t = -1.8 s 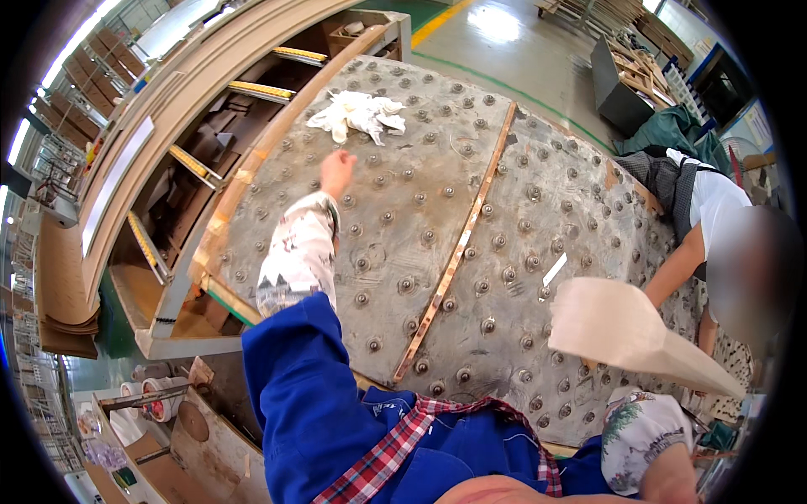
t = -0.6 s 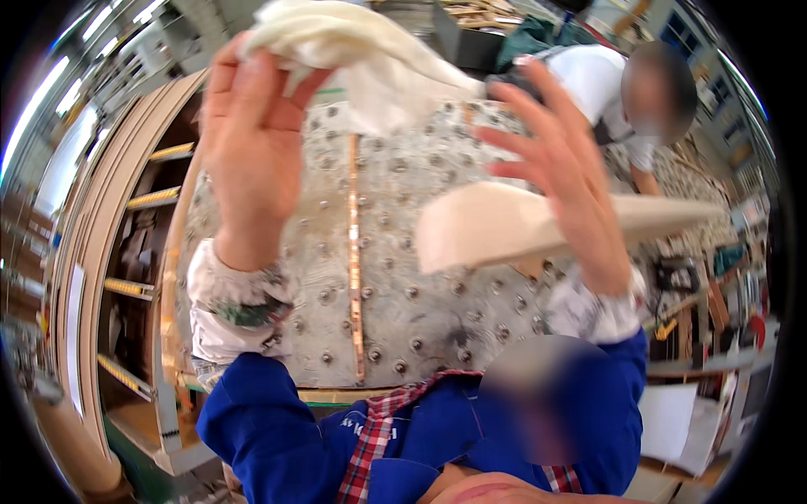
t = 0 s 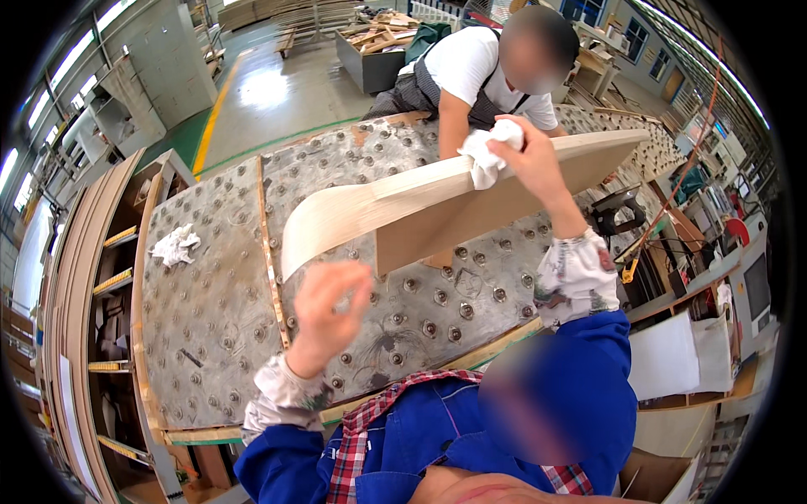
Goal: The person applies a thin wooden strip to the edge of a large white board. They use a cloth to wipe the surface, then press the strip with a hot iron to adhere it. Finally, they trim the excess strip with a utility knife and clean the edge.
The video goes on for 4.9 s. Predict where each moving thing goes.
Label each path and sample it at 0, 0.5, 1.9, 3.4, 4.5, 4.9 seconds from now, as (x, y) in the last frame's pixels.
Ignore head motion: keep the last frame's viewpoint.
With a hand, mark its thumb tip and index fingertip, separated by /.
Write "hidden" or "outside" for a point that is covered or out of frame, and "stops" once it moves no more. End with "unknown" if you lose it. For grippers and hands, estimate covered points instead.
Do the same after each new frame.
white wiping cloth: (488, 151) (370, 178) (366, 183) (486, 145) (596, 128) (604, 135)
left hand: (364, 280)/(360, 263) (382, 228)/(375, 222) (380, 232)/(376, 221) (373, 235)/(368, 230) (311, 243)/(301, 227) (287, 252)/(272, 255)
right hand: (487, 144)/(493, 120) (385, 192)/(380, 168) (378, 192)/(369, 168) (493, 169)/(484, 157) (594, 135)/(590, 132) (609, 139)/(604, 132)

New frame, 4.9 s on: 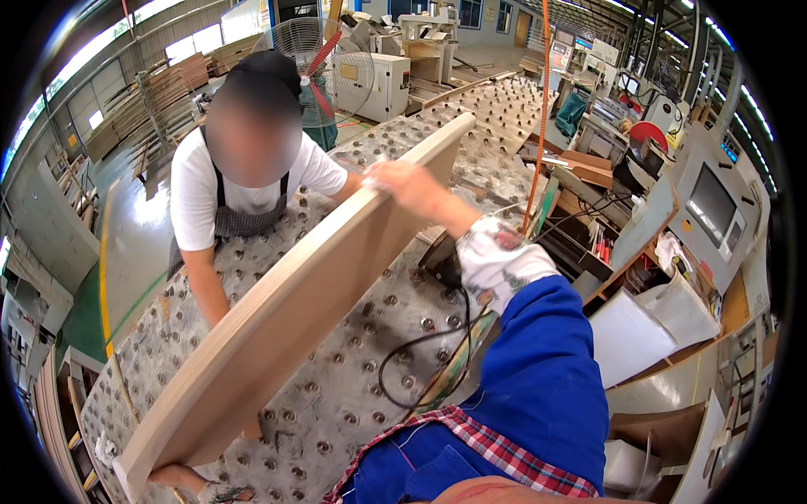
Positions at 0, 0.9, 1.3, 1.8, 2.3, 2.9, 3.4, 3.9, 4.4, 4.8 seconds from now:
white wiping cloth: (376, 178) (445, 121) (424, 135) (442, 120) (321, 203) (340, 201) (153, 387) (128, 500) (106, 456) (103, 449)
left hand: (141, 472)/(142, 467) (139, 472)/(138, 474) (143, 483)/(142, 485) (141, 475)/(137, 475) (143, 466)/(143, 463) (156, 456)/(154, 444) (159, 459)/(159, 440) (160, 502)/(153, 487) (100, 465)/(104, 458) (149, 461)/(154, 457)
right hand: (382, 182)/(371, 177) (451, 120)/(443, 116) (423, 141)/(416, 137) (437, 126)/(431, 124) (334, 211)/(322, 205) (326, 193)/(326, 189) (159, 412)/(141, 406) outside outside (304, 464)/(295, 460)

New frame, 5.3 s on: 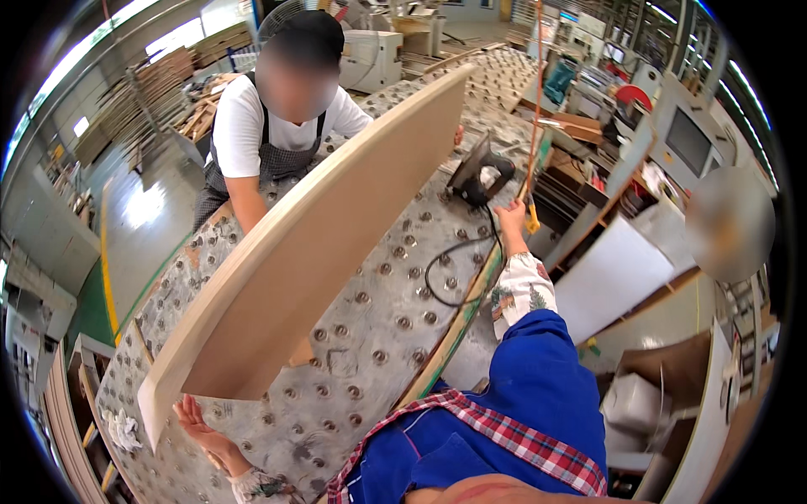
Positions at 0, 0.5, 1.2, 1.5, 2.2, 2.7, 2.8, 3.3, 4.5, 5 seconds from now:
black and steel electric iron: (480, 174) (487, 159) (467, 61) (470, 63) (455, 67) (445, 71) (444, 71) (434, 75) (445, 68) (461, 62)
left hand: (179, 423)/(177, 401) (169, 423)/(170, 399) (170, 417)/(167, 422) (166, 415)/(164, 425) (169, 419)/(166, 428) (172, 429)/(170, 436) (172, 427)/(169, 433) (169, 431)/(169, 428) (170, 426)/(162, 430) unknown
right hand: (493, 205)/(513, 197) (496, 153)/(498, 160) (469, 41)/(472, 37) (475, 47)/(476, 47) (454, 50)/(456, 47) (443, 54)/(444, 49) (442, 54)/(443, 49) (433, 55)/(432, 52) (444, 52)/(442, 48) (465, 45)/(464, 43)

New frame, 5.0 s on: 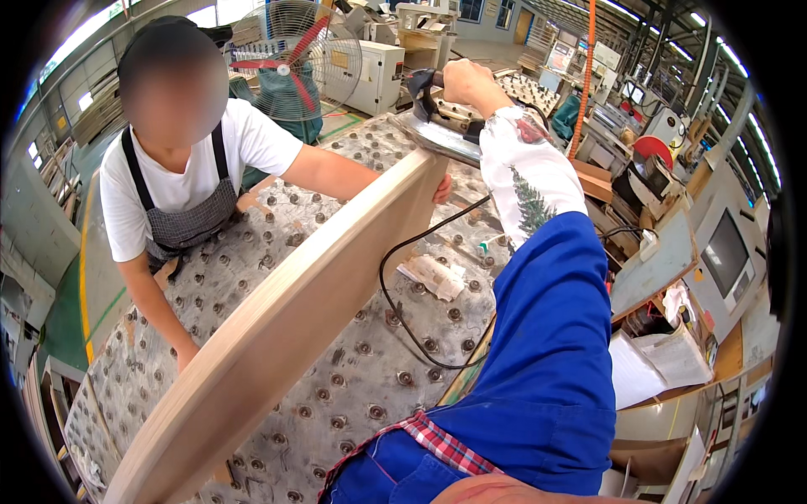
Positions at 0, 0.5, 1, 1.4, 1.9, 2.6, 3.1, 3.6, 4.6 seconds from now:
black and steel electric iron: (443, 122) (455, 118) (450, 128) (426, 153) (367, 209) (422, 136) (451, 122) (416, 159) (234, 292)
right hand: (456, 90)/(455, 85) (464, 91)/(465, 83) (462, 97)/(463, 90) (431, 115)/(431, 106) (353, 170)/(362, 152) (431, 101)/(431, 94) (464, 92)/(467, 84) (425, 118)/(426, 109) (200, 251)/(199, 232)

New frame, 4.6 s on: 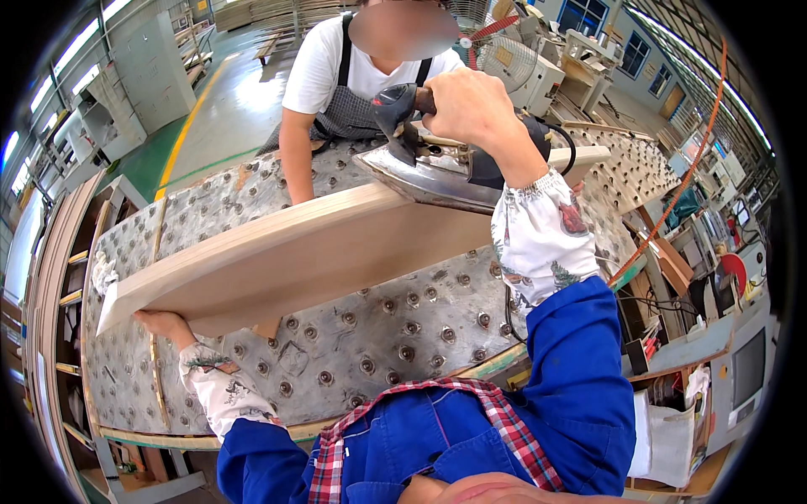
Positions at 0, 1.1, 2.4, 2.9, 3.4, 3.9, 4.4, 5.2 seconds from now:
black and steel electric iron: (444, 157) (513, 142) (364, 162) (507, 137) (517, 144) (313, 197) (460, 167) (455, 190)
right hand: (440, 116)/(441, 106) (519, 103)/(520, 96) (345, 118)/(349, 108) (515, 99)/(513, 90) (521, 109)/(522, 101) (299, 154)/(298, 143) (468, 126)/(467, 115) (463, 163)/(476, 159)

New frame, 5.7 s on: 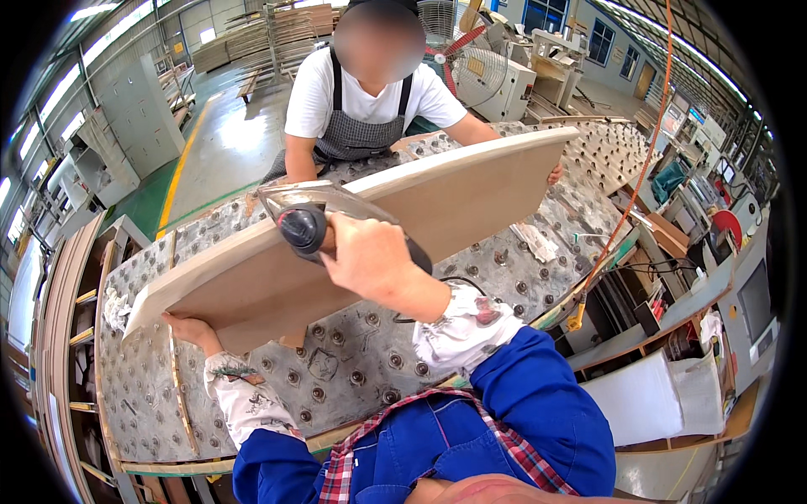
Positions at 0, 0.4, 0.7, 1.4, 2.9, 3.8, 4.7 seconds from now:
black and steel electric iron: (330, 227) (455, 186) (526, 160) (358, 186) (400, 177) (159, 279) (398, 163)
left hand: (161, 315)/(170, 303) (160, 317)/(166, 306) (158, 325)/(159, 312) (174, 322)/(183, 308) (181, 314)/(191, 309) (192, 309)/(206, 306) (177, 315)/(188, 309)
right hand: (328, 250)/(338, 228) (469, 173)/(480, 169) (528, 129)/(535, 130) (351, 147)/(368, 140) (400, 138)/(408, 136) (133, 251)/(140, 239) (383, 126)/(397, 120)

